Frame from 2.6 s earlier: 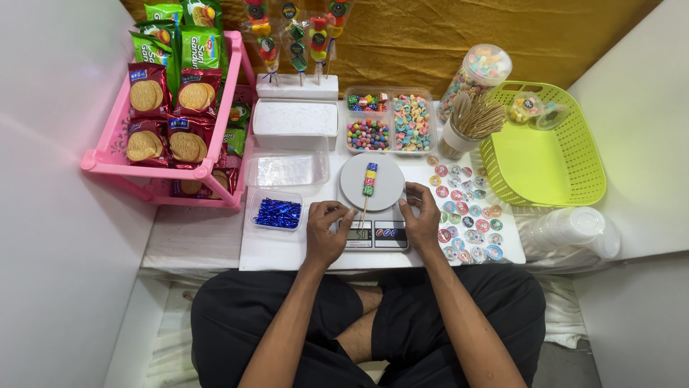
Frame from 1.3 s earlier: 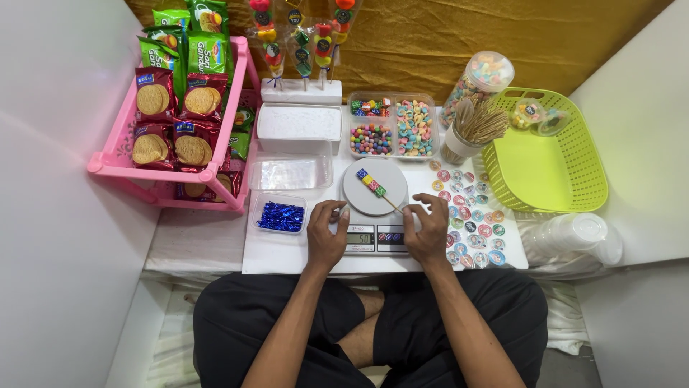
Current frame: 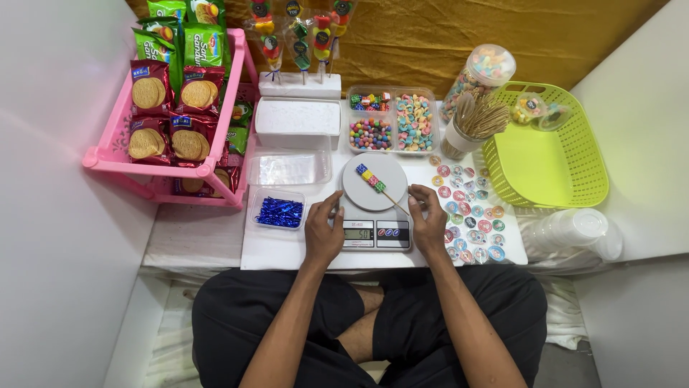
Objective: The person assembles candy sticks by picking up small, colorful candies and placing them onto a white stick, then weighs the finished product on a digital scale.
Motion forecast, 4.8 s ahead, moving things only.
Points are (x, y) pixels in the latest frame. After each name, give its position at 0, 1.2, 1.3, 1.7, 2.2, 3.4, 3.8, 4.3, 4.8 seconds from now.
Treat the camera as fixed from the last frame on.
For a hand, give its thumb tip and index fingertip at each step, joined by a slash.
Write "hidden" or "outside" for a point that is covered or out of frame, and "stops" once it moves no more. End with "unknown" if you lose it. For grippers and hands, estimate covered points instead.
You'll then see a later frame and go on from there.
right hand: (411, 197)/(413, 185) (406, 200)/(406, 189) (406, 201)/(405, 190) (407, 200)/(406, 189) (407, 200)/(406, 190) (407, 201)/(407, 203) (413, 197)/(417, 189) (417, 199)/(413, 206) (415, 201)/(412, 208)

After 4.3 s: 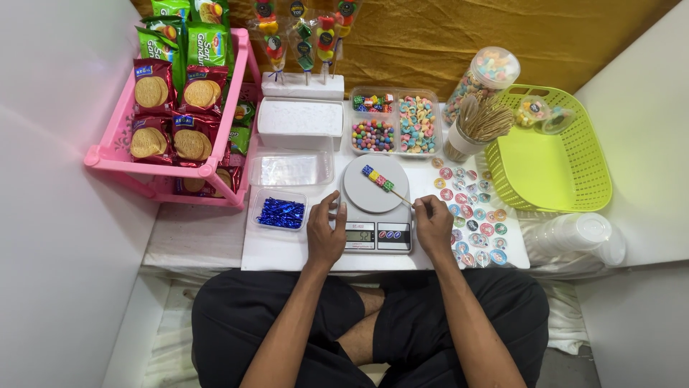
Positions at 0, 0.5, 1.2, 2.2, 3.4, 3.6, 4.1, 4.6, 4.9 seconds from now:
colorful candy skewer: (381, 181) (382, 182) (405, 166) (390, 173) stops
left hand: (342, 204)/(337, 195) (342, 204)/(338, 195) (342, 205)/(336, 193) (342, 205)/(337, 194) (360, 213)/(351, 187) (360, 212)/(343, 183) (363, 223)/(342, 186) (356, 216)/(341, 190) (353, 213)/(338, 191)
right hand: (419, 201)/(415, 208) (417, 203)/(414, 211) (438, 193)/(429, 199) (426, 197)/(420, 204) stops

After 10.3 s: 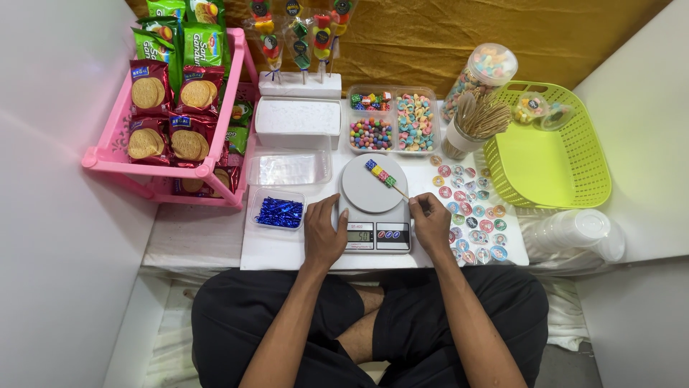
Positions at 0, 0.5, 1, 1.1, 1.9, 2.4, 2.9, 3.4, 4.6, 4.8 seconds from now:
small clear plastic bag: hidden hidden hidden (292, 165) (302, 161) (273, 171) (242, 181) (251, 182) (271, 193) (273, 191)
left hand: (346, 211)/(339, 196) (338, 185)/(322, 169) (342, 172)/(319, 164) (344, 173)/(319, 172) (333, 171)/(306, 152) (291, 179)/(288, 169) (250, 180)/(246, 180) (253, 183)/(244, 183) (269, 185)/(269, 182) (269, 182)/(272, 180)

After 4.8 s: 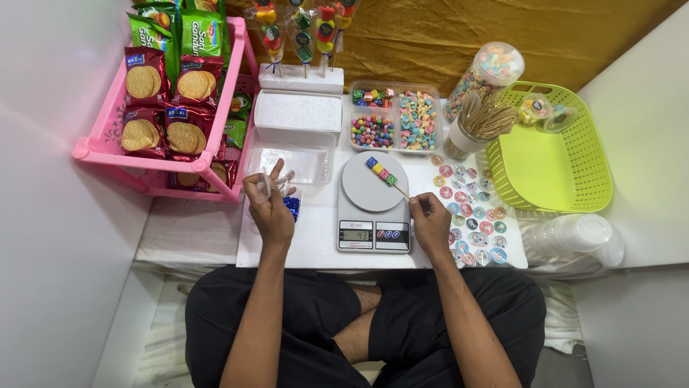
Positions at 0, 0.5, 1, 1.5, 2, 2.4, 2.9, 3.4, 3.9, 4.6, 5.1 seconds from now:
small clear plastic bag: (271, 188) (271, 188) (277, 187) (272, 183) (274, 180) (276, 180) (277, 181) (259, 189) (270, 189) (368, 230) (358, 228)
left hand: (267, 178)/(271, 176) (263, 178)/(268, 176) (276, 181)/(285, 188) (268, 179)/(276, 183) (271, 178)/(279, 183) (272, 175)/(278, 181) (273, 177)/(280, 184) (249, 172)/(262, 175) (271, 171)/(277, 165) (345, 222)/(345, 216) (328, 210)/(335, 216)
right hand: (414, 200)/(411, 204) (413, 200)/(410, 205) (413, 200)/(411, 205) (420, 195)/(432, 184) (401, 203)/(400, 202) (390, 214)/(384, 207) (304, 208)/(301, 180) (300, 216)/(301, 177) (317, 204)/(316, 176) (394, 221)/(392, 219) (385, 226)/(383, 223)

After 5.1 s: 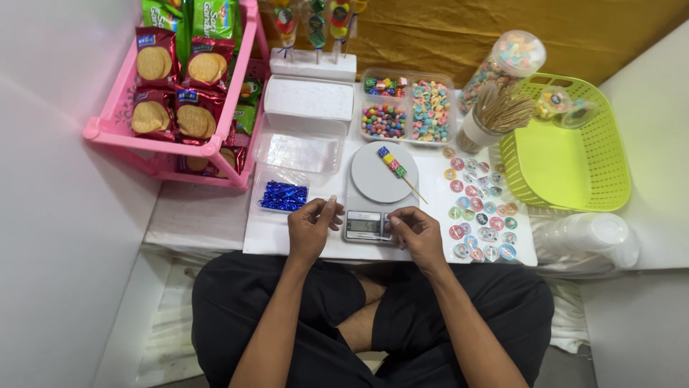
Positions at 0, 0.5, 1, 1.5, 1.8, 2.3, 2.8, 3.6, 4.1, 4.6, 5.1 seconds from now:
colorful candy skewer: (394, 165) (394, 165) (394, 165) (394, 165) (394, 165) (394, 165) (394, 165) (392, 166) (390, 173) (382, 186) (383, 189)
small clear plastic bag: (364, 221) (367, 221) (366, 222) (379, 219) (375, 234) (376, 228) (375, 235) (404, 202) (398, 205) (391, 215) (412, 190)
left hand: (334, 202)/(341, 208) (337, 202)/(339, 195) (335, 202)/(338, 203) (356, 217)/(326, 182) (376, 226)/(373, 209) (369, 226)/(367, 218) (380, 249)/(375, 222) (369, 224)/(372, 220) (365, 222)/(369, 220) (356, 214)/(358, 214) (370, 228)/(364, 216)
right hand: (391, 219)/(389, 216) (393, 218)/(389, 212) (398, 214)/(395, 217) (402, 215)/(405, 210) (383, 229)/(388, 223) (387, 228)/(385, 220) (379, 238)/(377, 236) (403, 217)/(403, 215) (387, 224)/(381, 220) (387, 229)/(380, 227) (417, 208)/(416, 196)

